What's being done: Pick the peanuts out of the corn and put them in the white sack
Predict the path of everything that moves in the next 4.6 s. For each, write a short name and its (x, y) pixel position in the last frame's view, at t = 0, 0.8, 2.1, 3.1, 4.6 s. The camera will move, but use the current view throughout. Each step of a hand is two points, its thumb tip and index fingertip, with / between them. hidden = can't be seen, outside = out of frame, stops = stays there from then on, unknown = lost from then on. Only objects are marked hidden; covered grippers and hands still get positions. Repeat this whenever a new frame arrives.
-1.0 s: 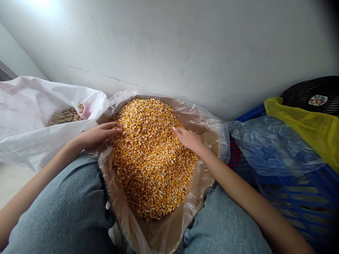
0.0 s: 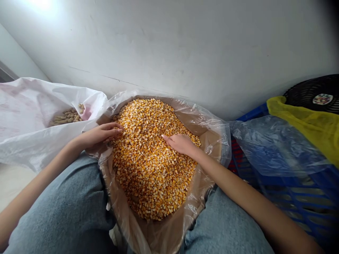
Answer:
left hand: (123, 132)/(125, 131) (122, 131)/(125, 131) (108, 123)/(113, 122) (92, 115)/(92, 119) (111, 126)/(110, 126)
right hand: (165, 135)/(169, 143) (159, 141)/(161, 145) (115, 110)/(121, 110) (114, 116)/(116, 117) (125, 110)/(127, 111)

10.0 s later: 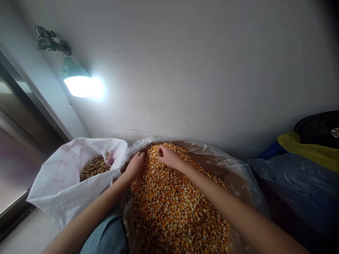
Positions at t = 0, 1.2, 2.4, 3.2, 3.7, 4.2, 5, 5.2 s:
handful of peanuts in shells: (160, 152) hidden (171, 140) (206, 162) hidden hidden (155, 203) (167, 196)
left hand: (145, 158)/(148, 156) (145, 158)/(145, 158) (147, 164)/(145, 169) (135, 167)/(135, 176) (137, 166)/(137, 168) (143, 168)/(137, 176) (137, 201)/(140, 200) (136, 206)/(141, 203)
right hand: (159, 155)/(158, 154) (168, 144)/(170, 148) (169, 135)/(168, 138) (203, 154)/(202, 156) (191, 155)/(192, 163) (141, 236)/(139, 234) (156, 206)/(152, 202) (162, 192)/(157, 191)

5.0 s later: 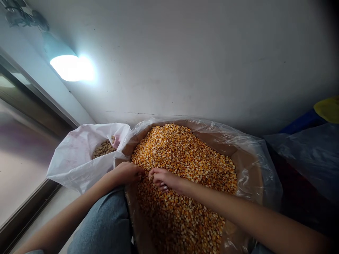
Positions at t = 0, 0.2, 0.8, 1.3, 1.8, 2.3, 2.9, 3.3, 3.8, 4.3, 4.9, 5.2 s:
handful of peanuts in shells: (155, 179) (165, 173) (165, 173) (161, 165) hidden hidden hidden hidden hidden hidden hidden hidden
left hand: (139, 177)/(142, 176) (138, 181)/(143, 179) (137, 173)/(133, 171) (137, 160)/(136, 161) (139, 158)/(136, 164) (140, 158)/(138, 164) (141, 159)/(140, 164) (141, 159)/(141, 160) (161, 150)/(163, 146) (160, 156)/(164, 151) (157, 154)/(160, 148) (157, 161)/(163, 158)
right hand: (155, 182)/(152, 178) (160, 169)/(155, 169) (155, 164)/(159, 173) (157, 167)/(155, 167) (164, 172)/(157, 168) (176, 161)/(167, 156) (189, 165)/(184, 169) (189, 162)/(183, 165) (193, 147)/(184, 145) (188, 148)/(181, 146) (185, 159)/(176, 160) (185, 156)/(175, 154)

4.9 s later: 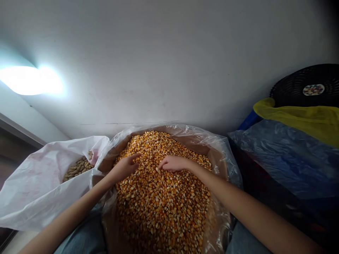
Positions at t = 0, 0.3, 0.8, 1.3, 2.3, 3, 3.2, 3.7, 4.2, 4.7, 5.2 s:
left hand: (137, 166)/(141, 158) (138, 173)/(145, 169) (134, 166)/(138, 158) (142, 169)/(148, 166) (145, 160)/(150, 159) (142, 156)/(146, 151) (144, 159)/(150, 156) (142, 160)/(148, 154) (141, 170)/(149, 169) (136, 164)/(144, 156) (140, 177)/(149, 167)
right hand: (166, 166)/(158, 168) (166, 163)/(157, 162) (164, 167)/(157, 172) (165, 157)/(159, 155) (166, 158)/(159, 160) (167, 158)/(161, 160) (169, 155)/(163, 150) (168, 163)/(160, 163) (169, 158)/(161, 154) (173, 157)/(164, 148) (168, 167)/(160, 161)

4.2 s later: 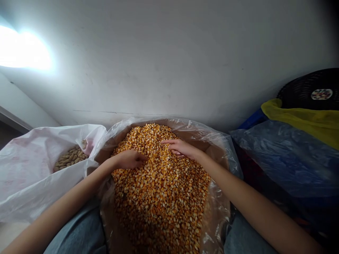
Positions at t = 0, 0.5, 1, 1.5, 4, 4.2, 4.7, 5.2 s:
left hand: (140, 162)/(148, 162) (135, 156)/(143, 149) (139, 169)/(148, 160) (140, 192)/(141, 190) (144, 209)/(146, 208) (149, 206)/(157, 210) (145, 170)/(147, 168) (143, 150)/(143, 157)
right hand: (170, 152)/(161, 147) (173, 152)/(164, 141) (168, 161)/(159, 155) (164, 183)/(160, 180) (165, 219)/(168, 221) (165, 198)/(168, 197) (159, 157)/(160, 162) (151, 169)/(150, 169)

